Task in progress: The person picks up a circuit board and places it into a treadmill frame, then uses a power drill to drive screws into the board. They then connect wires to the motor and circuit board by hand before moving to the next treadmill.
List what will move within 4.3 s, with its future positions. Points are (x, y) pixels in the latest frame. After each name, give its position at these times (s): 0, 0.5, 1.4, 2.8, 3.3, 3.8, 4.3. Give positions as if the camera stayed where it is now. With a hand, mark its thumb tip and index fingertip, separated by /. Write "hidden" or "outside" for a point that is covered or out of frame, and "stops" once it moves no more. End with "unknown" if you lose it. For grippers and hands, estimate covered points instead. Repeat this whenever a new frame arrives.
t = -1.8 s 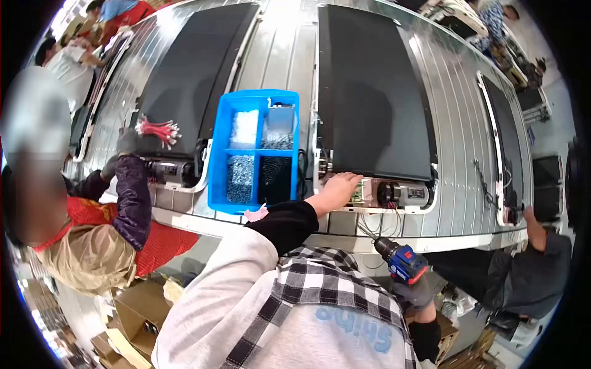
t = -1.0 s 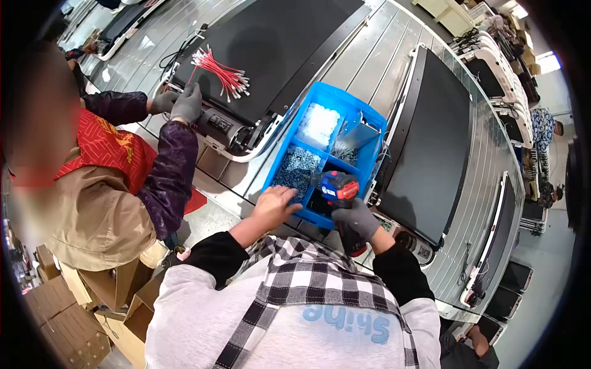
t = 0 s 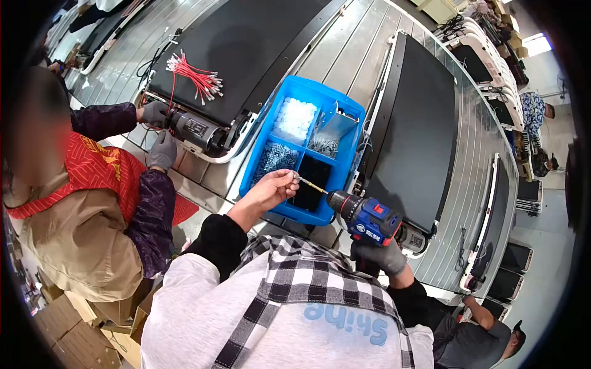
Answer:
blue and red cordless drill: (369, 220) (381, 243) (374, 258) (402, 179) stops
small silver screw: (297, 177) (308, 186) (309, 193) (417, 136) stops
left hand: (291, 173)/(295, 176) (302, 185)/(306, 189) (317, 191)/(319, 200) (277, 154)/(278, 150) (377, 247)/(377, 244) (389, 258)/(389, 258) (389, 257)/(389, 257)
right hand: (356, 251)/(355, 228) (368, 271)/(370, 251) (373, 269)/(374, 254) (402, 255)/(401, 254) (397, 248)/(393, 251) (393, 266)/(388, 270) (393, 267)/(388, 270)

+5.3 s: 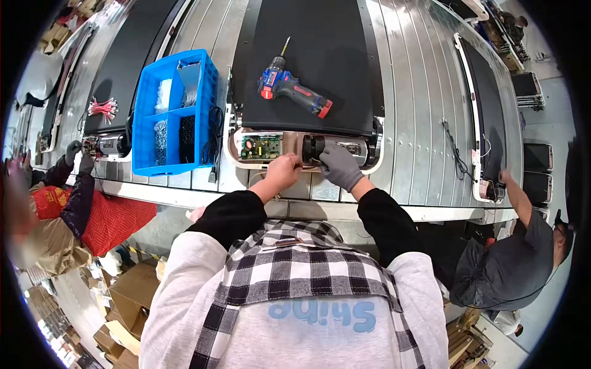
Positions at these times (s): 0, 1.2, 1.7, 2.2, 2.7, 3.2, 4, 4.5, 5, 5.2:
blue and red cordless drill: (284, 86) (278, 83) (317, 131) (343, 197) (329, 204) (320, 206) (321, 204) (321, 192) (380, 252) (373, 275)
red and black motor wires: (311, 167) hidden hidden (314, 172) (312, 171) (313, 173) (312, 174) (310, 169) (274, 163) (274, 163)
small silver screw: (289, 39) (289, 37) (303, 54) hidden hidden hidden hidden hidden hidden hidden
left hand: (300, 169)/(299, 166) (300, 168)/(300, 166) (298, 170)/(298, 168) (297, 169)/(297, 168) (296, 171)/(298, 168) (295, 173)/(298, 167) (296, 174)/(298, 168) (294, 170)/(297, 167) (227, 189)/(219, 169) (210, 210)/(202, 197)
right hand: (323, 165)/(325, 160) (303, 103)/(306, 81) (322, 145)/(327, 111) (336, 224)/(341, 219) (320, 222)/(330, 205) (329, 222)/(341, 205) (331, 218)/(343, 201) (331, 215)/(339, 204) (364, 276)/(367, 267) (355, 298)/(358, 289)

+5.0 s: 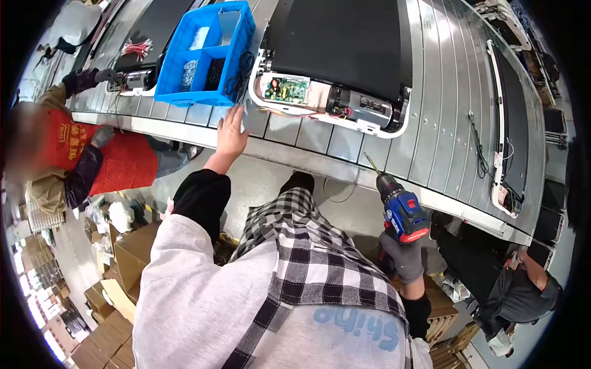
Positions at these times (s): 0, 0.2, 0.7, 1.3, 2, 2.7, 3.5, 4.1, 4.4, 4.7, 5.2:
blue and red cordless drill: (403, 214) (392, 241) (285, 128) (222, 66) (225, 60) (237, 39) (327, 89) (353, 126) (346, 117) (348, 114) (336, 109)
small silver screw: hidden hidden hidden hidden (192, 72) (208, 58) (254, 72) (281, 83) (292, 77) (309, 86) hidden
left hand: (246, 129)/(242, 106) (224, 148)/(219, 132) (194, 112)/(190, 99) (184, 86)/(187, 79) (189, 69)/(193, 70) (207, 51)/(213, 56) (249, 68)/(251, 75) (276, 77)/(280, 85) (269, 88)/(274, 96) (286, 91)/(280, 82) (288, 92)/(283, 81)
right hand: (384, 238)/(387, 228) (370, 262)/(376, 253) (265, 164)/(270, 147) (215, 80)/(219, 82) (215, 75)/(221, 77) (218, 60)/(226, 58) (315, 123)/(313, 100) (343, 153)/(338, 131) (341, 140)/(329, 120) (340, 137)/(345, 138) (328, 126)/(337, 127)

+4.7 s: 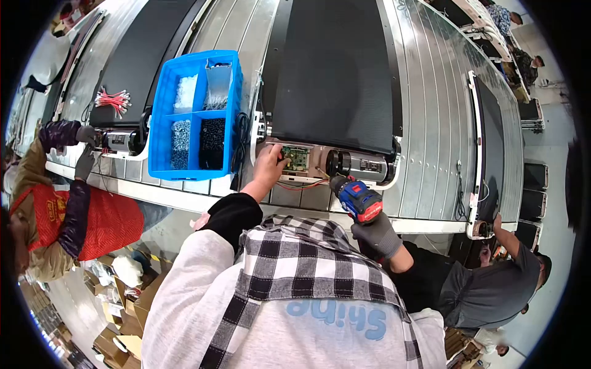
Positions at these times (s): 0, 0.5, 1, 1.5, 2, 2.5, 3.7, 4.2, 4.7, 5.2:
blue and red cordless drill: (358, 200) (345, 190) (331, 195) (342, 192) (380, 209) (354, 229) (297, 172) (290, 158) (333, 179) (361, 220)
left hand: (287, 161)/(280, 151) (289, 161)/(284, 150) (290, 162)/(286, 152) (288, 162)/(283, 151) (284, 184)/(291, 184) (257, 185)/(264, 191) (254, 185)/(260, 180) (256, 170)/(265, 171) (251, 167)/(258, 169) (275, 170)/(280, 176)
right hand: (353, 227)/(356, 223) (342, 216)/(346, 209) (337, 211)/(347, 202) (346, 215)/(350, 200) (374, 231)/(370, 222) (343, 252)/(334, 238) (299, 197)/(303, 188) (298, 179)/(306, 173) (331, 209)/(320, 191) (350, 243)/(344, 228)

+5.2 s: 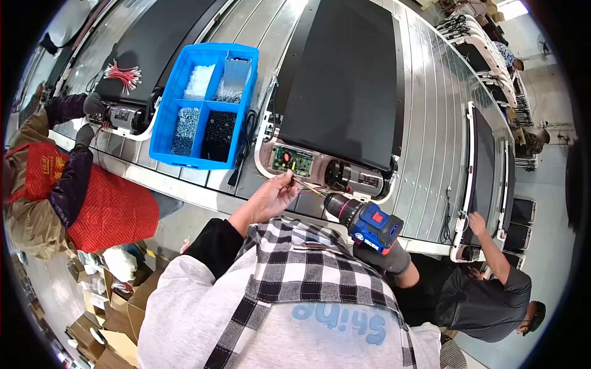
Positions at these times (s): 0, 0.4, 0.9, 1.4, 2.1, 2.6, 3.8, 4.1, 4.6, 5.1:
blue and red cordless drill: (370, 224) (360, 225) (354, 176) (348, 170) (371, 230) (387, 261) (298, 179) (295, 184) (321, 221) (350, 274)
blue compartment bin of screws: (204, 105) (204, 105) (204, 105) (204, 105) (204, 105) (204, 105) (207, 104) (207, 104) (187, 139) (203, 242)
left hand: (288, 169)/(292, 176) (295, 174)/(303, 181) (275, 170)/(284, 171) (275, 163)/(279, 165) (301, 184)/(305, 188) (314, 218)/(317, 221) (184, 147)/(188, 146) (186, 150)/(188, 150) (168, 188)/(168, 184) (198, 281)/(198, 275)
right hand: (357, 246)/(355, 231) (354, 244)/(353, 230) (351, 199)/(350, 190) (351, 191)/(352, 189) (364, 250)/(356, 233) (376, 273)/(373, 269) (294, 202)/(299, 200) (297, 207)/(306, 202) (311, 247)/(312, 229) (339, 293)/(340, 285)

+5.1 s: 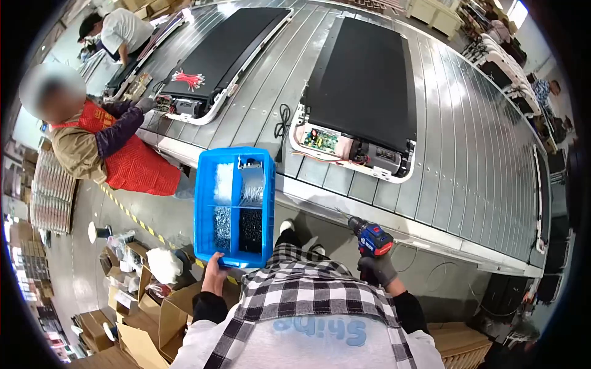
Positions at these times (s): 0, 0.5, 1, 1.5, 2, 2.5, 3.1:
blue and red cordless drill: (373, 239) (393, 299) (432, 336) (456, 338) (483, 314) (518, 248) hidden
blue compartment bin of screws: (235, 208) (311, 242) (436, 272) (487, 276) (511, 248) (524, 210) hidden
left hand: (221, 254)/(223, 251) (321, 252)/(321, 246) (438, 313)/(437, 309) (459, 326)/(456, 324) (486, 294)/(482, 295) (471, 238)/(471, 241) (400, 310)/(401, 310)
right hand: (361, 262)/(363, 254) (376, 311)/(378, 304) (420, 343)/(421, 337) (449, 342)/(450, 338) (477, 318)/(478, 315) (514, 252)/(512, 250) (483, 221)/(483, 225)

